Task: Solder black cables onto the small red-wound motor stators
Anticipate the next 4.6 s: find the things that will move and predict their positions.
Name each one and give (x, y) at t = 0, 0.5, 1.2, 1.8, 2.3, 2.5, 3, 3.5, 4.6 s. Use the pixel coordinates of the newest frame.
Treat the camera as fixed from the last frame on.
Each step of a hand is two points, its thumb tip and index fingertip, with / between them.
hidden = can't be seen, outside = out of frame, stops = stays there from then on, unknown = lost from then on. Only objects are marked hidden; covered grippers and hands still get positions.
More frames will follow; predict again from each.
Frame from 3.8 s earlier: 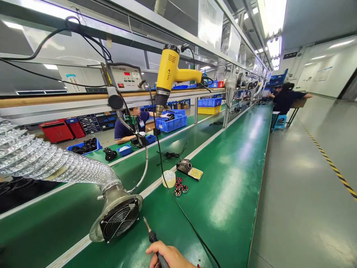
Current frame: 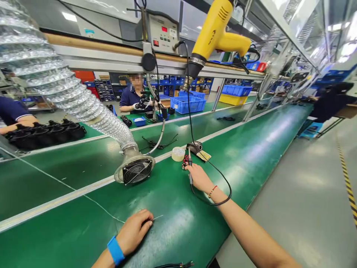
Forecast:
soldering iron: (190, 168) (170, 201) (162, 212) (164, 205) (164, 204) (161, 207) (164, 202) (161, 208) (160, 210)
red-wound motor stator: hidden (164, 201) (156, 219) (157, 215) (156, 216) (155, 219) (157, 213) (157, 220) (156, 220)
thin silver solder wire: (81, 194) (67, 200) (77, 196) (68, 201) (67, 209) (70, 205) (60, 206) (95, 170) (76, 190)
left hand: (149, 221)/(153, 226) (143, 212)/(146, 216) (148, 220)/(152, 223) (151, 211)/(148, 222) (151, 205)/(147, 219) (155, 213)/(147, 223) (147, 208)/(145, 217) (150, 220)/(157, 221) (149, 223)/(150, 228)
right hand: (192, 174)/(184, 170) (168, 207)/(161, 203) (156, 226)/(150, 211) (154, 221)/(153, 207) (153, 220)/(153, 209) (153, 221)/(150, 213) (154, 217)/(154, 203) (156, 220)/(152, 210) (155, 224)/(150, 212)

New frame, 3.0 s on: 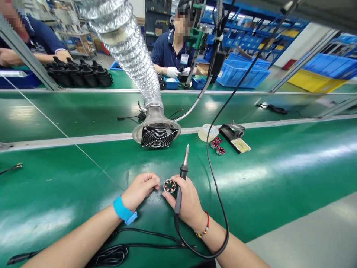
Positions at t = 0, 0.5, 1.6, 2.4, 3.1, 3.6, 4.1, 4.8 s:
soldering iron: (182, 181) (177, 185) (173, 184) (173, 187) (177, 184) (191, 176) (189, 174) (189, 185)
thin silver solder wire: (75, 144) (113, 120) (93, 134) (79, 157) (64, 139) hidden hidden (94, 151)
bundled black cable: (139, 117) (139, 117) (139, 117) (139, 117) (139, 117) (90, 116) (85, 115) hidden
left hand: (161, 179)/(157, 186) (161, 191)/(168, 194) (159, 191)/(159, 195) (163, 179)/(156, 185) (147, 161)/(145, 166) (125, 117)/(122, 115) (119, 120)/(115, 118) unknown
right hand: (166, 190)/(170, 178) (167, 194)/(166, 184) (165, 194)/(163, 182) (166, 196)/(163, 183) (178, 194)/(168, 179) (183, 181)/(179, 170) (183, 180)/(178, 170) (179, 185)/(176, 173)

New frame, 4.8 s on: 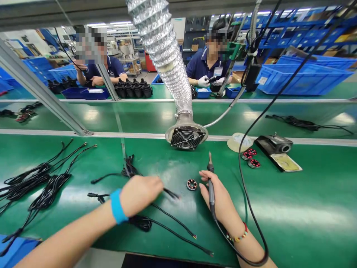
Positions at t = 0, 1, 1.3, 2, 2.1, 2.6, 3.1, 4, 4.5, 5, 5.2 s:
soldering iron: (211, 186) (213, 182) (214, 181) (213, 181) (216, 184) (212, 183) (211, 184) (210, 188) (222, 197) stops
bundled black cable: hidden (153, 181) (147, 188) (155, 185) (162, 184) (180, 173) (181, 174) (175, 167) (179, 165) (183, 167) (182, 168)
bundled black cable: hidden (147, 189) (137, 197) (128, 185) stops
right hand: (201, 184)/(200, 172) (204, 182)/(202, 172) (206, 182)/(203, 171) (208, 184)/(203, 170) (205, 182)/(206, 169) (198, 184)/(202, 172) (196, 187)/(202, 174) (200, 183)/(198, 169) (205, 186)/(205, 188) stops

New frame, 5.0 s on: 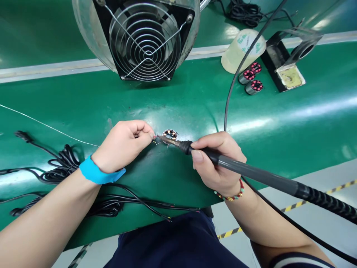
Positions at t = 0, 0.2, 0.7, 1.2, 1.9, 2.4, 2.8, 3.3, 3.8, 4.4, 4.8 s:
soldering iron: (226, 162) (225, 163) (196, 150) (175, 141) (180, 138) (186, 137) (183, 136) (187, 138) (235, 163) (231, 163) (230, 159)
red-wound motor stator: (170, 137) (170, 137) (168, 138) (166, 139) (172, 140) (178, 141) stops
bundled black cable: (67, 160) (68, 161) (66, 161) (62, 164) (60, 166) (60, 167) (61, 167) (64, 166) (70, 163) (72, 161) (72, 161)
left hand: (154, 134)/(153, 141) (154, 134)/(152, 141) (152, 135)/(153, 140) (153, 134)/(153, 141) (153, 135)/(154, 137) (160, 139)/(159, 142) (155, 139)/(156, 144) stops
right hand: (190, 147)/(191, 150) (190, 149)/(191, 150) (176, 142)/(168, 126) (167, 137)/(154, 124) (168, 139)/(159, 123) (169, 140)/(166, 121) (170, 140)/(163, 121) (172, 137)/(166, 117) (203, 152)/(195, 148) (198, 152)/(191, 149) (199, 149)/(193, 139)

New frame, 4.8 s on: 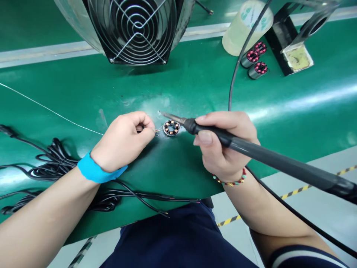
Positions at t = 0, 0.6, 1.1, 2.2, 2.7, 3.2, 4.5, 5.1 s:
soldering iron: (234, 143) (175, 127) (178, 126) (181, 126) (210, 131) (256, 142) (179, 127) (179, 127)
red-wound motor stator: (171, 128) (168, 129) (170, 129) (169, 126) (173, 126) (179, 124) (170, 125) (170, 128)
bundled black cable: (57, 153) (53, 155) (48, 158) (49, 158) (55, 156) (61, 155) (55, 157) (39, 166)
left hand: (150, 130)/(153, 135) (150, 129)/(152, 134) (153, 126)/(153, 127) (152, 129)/(156, 135) (155, 131)/(158, 135) (155, 129)/(157, 135) (156, 128)/(157, 129) (159, 126)/(151, 128)
right hand: (198, 134)/(192, 123) (166, 129)/(153, 112) (167, 128)/(156, 112) (169, 127)/(157, 112) (185, 122)/(179, 101) (209, 127)/(197, 133) (171, 127)/(158, 113) (170, 133)/(160, 109)

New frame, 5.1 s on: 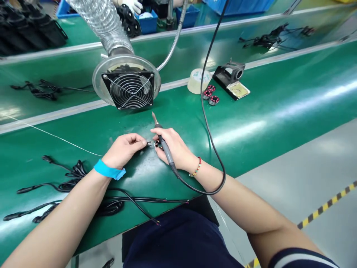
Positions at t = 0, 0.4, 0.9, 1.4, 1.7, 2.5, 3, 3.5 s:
soldering iron: (163, 142) (160, 143) (169, 140) (173, 142) (176, 140) (204, 136) (218, 103) (165, 142)
red-wound motor stator: (158, 144) (155, 141) (160, 141) (167, 138) (167, 135) (124, 114) stops
red-wound motor stator: (214, 100) (214, 100) (214, 100) (214, 100) (214, 100) (214, 100) (213, 100) (156, 143)
bundled black cable: (77, 172) (78, 173) (78, 174) (78, 184) (82, 171) (39, 144) stops
bundled black cable: (70, 186) (70, 186) (70, 186) (70, 186) (70, 186) (79, 192) (73, 187) (71, 185)
left hand: (149, 143)/(145, 145) (153, 143)/(151, 148) (151, 141)/(154, 148) (104, 132)/(112, 135) (76, 168)/(80, 167) (132, 195)/(134, 203) (152, 158)/(154, 154) (145, 138)/(148, 139)
right hand: (158, 148)/(149, 132) (156, 145)/(146, 135) (160, 140)/(153, 127) (164, 143)/(160, 128) (165, 140)/(164, 125) (188, 135)/(180, 122) (215, 106)/(209, 101) (166, 145)/(151, 138)

